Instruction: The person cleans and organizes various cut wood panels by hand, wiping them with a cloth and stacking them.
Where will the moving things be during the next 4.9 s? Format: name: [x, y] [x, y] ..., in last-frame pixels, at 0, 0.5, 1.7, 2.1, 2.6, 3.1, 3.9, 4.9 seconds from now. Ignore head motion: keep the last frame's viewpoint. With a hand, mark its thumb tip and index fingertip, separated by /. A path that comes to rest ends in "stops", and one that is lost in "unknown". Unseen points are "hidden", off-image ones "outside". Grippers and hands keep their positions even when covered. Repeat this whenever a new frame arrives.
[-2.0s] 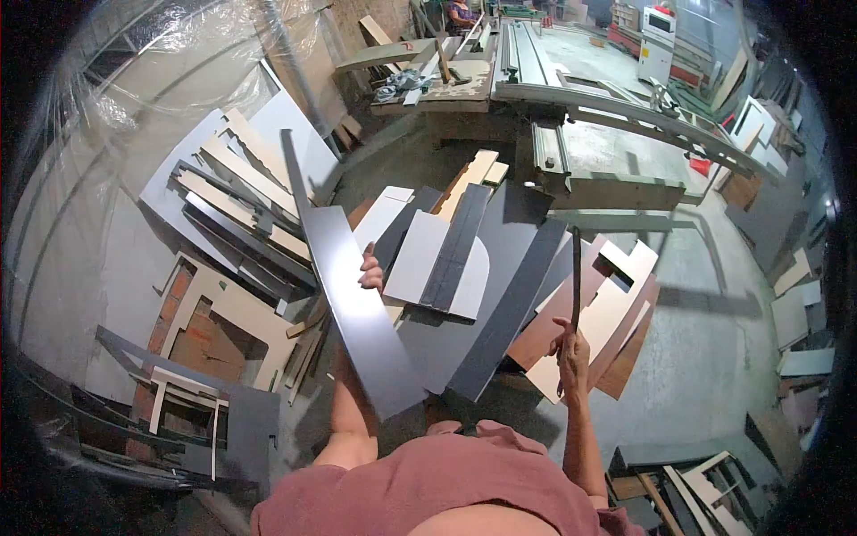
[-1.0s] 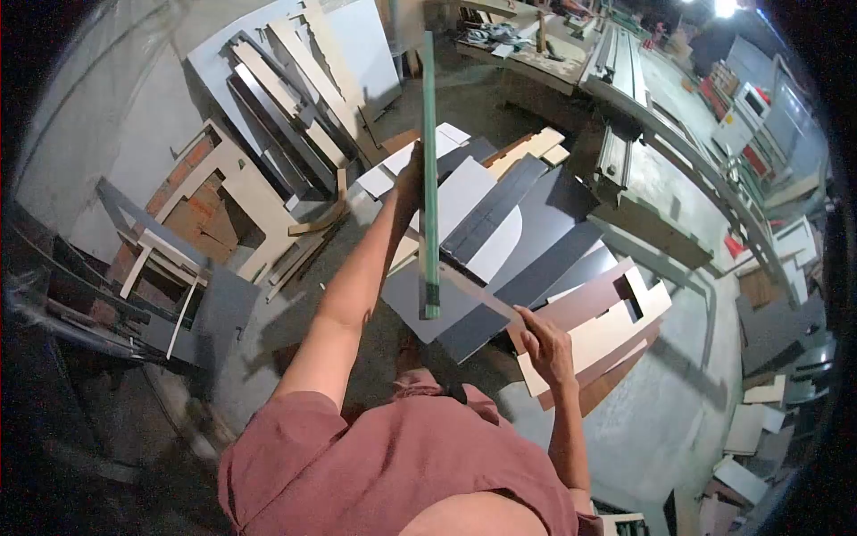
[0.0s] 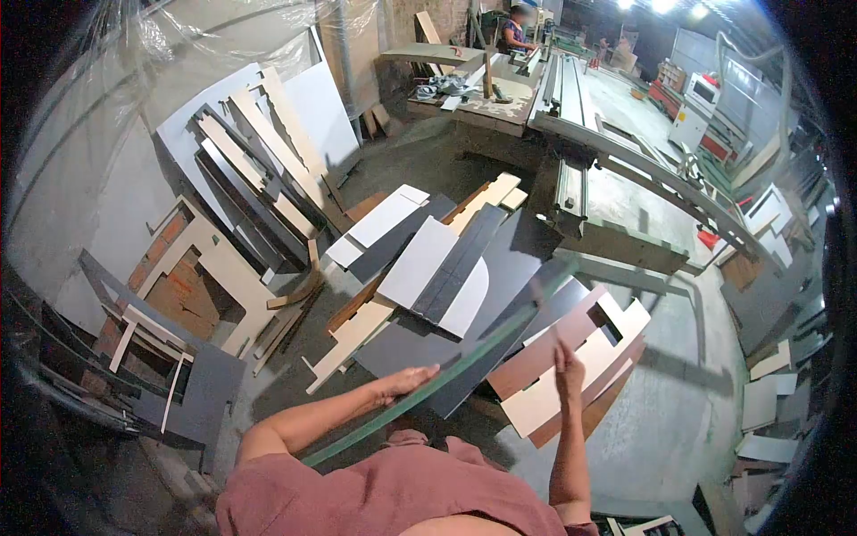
long gray notched panel with green edge: [449, 371] [464, 341] [331, 242] [386, 235] [396, 236] stops
thin flat metal scraper blade: [552, 326] [575, 353] [426, 313] [438, 329] [432, 330] [440, 339] [452, 347] [534, 386]
left hand: [437, 366]/[440, 381] [411, 374]/[415, 382] [326, 241]/[316, 237] [382, 226]/[374, 222] [390, 228]/[386, 223] [424, 300]/[420, 308] [426, 305]/[419, 318] [450, 234]/[435, 228]
right hand: [557, 352]/[561, 343] [576, 378]/[572, 375] [439, 327]/[446, 328] [441, 339]/[451, 346] [434, 342]/[442, 347] [440, 355]/[449, 360] [451, 365]/[460, 369] [539, 412]/[541, 409]

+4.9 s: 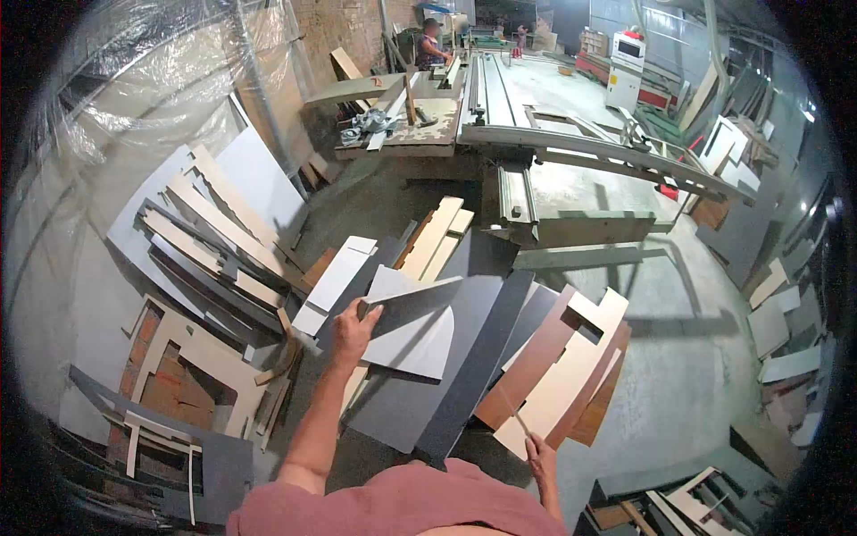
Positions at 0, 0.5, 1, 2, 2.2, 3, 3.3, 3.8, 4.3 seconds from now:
thin flat metal scraper blade: [517, 417] [504, 392] [454, 390] [461, 367] [446, 368] [512, 340] [531, 296] [526, 345] [492, 343]
dark gray rectangular plank: [412, 304] [427, 371] [438, 373] [426, 376] [429, 374] [403, 361] [390, 344] [401, 374] [413, 340]
left hand: [381, 306]/[368, 301] [384, 371]/[371, 363] [418, 381]/[404, 370] [395, 390]/[381, 381] [400, 384]/[389, 371] [311, 397]/[300, 379] [290, 393]/[279, 374] [302, 412]/[294, 393] [300, 405]/[300, 385]
right hand: [528, 441]/[530, 436] [523, 432]/[525, 417] [493, 433]/[486, 412] [487, 390]/[481, 378] [483, 395]/[474, 381] [521, 350]/[516, 345] [538, 288]/[529, 298] [534, 334]/[524, 343] [504, 347]/[474, 349]

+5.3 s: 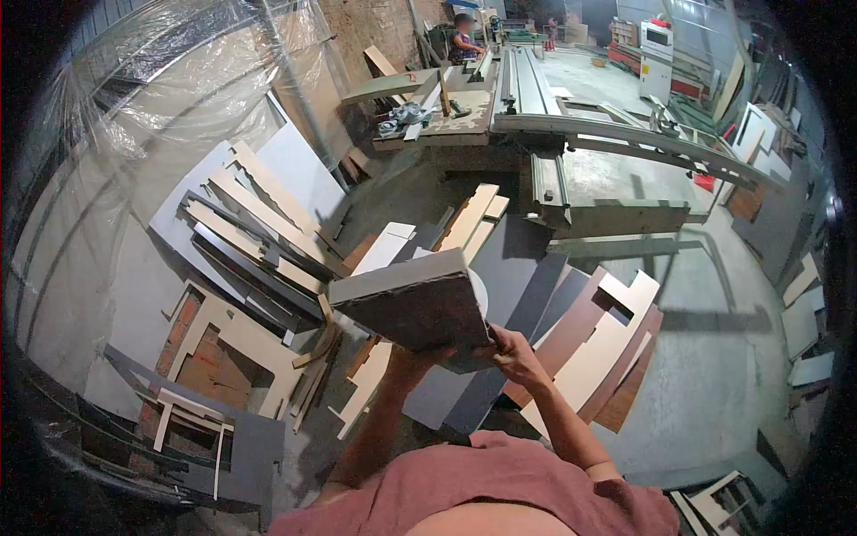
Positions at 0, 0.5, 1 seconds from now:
thin flat metal scraper blade: [485, 335] [450, 271] [450, 330]
dark gray rectangular plank: [422, 311] [374, 304] [334, 318]
left hand: [455, 352]/[431, 321] [414, 338]/[394, 314] [361, 338]/[338, 319]
right hand: [481, 351]/[475, 331] [475, 345]/[465, 323] [483, 383]/[477, 364]

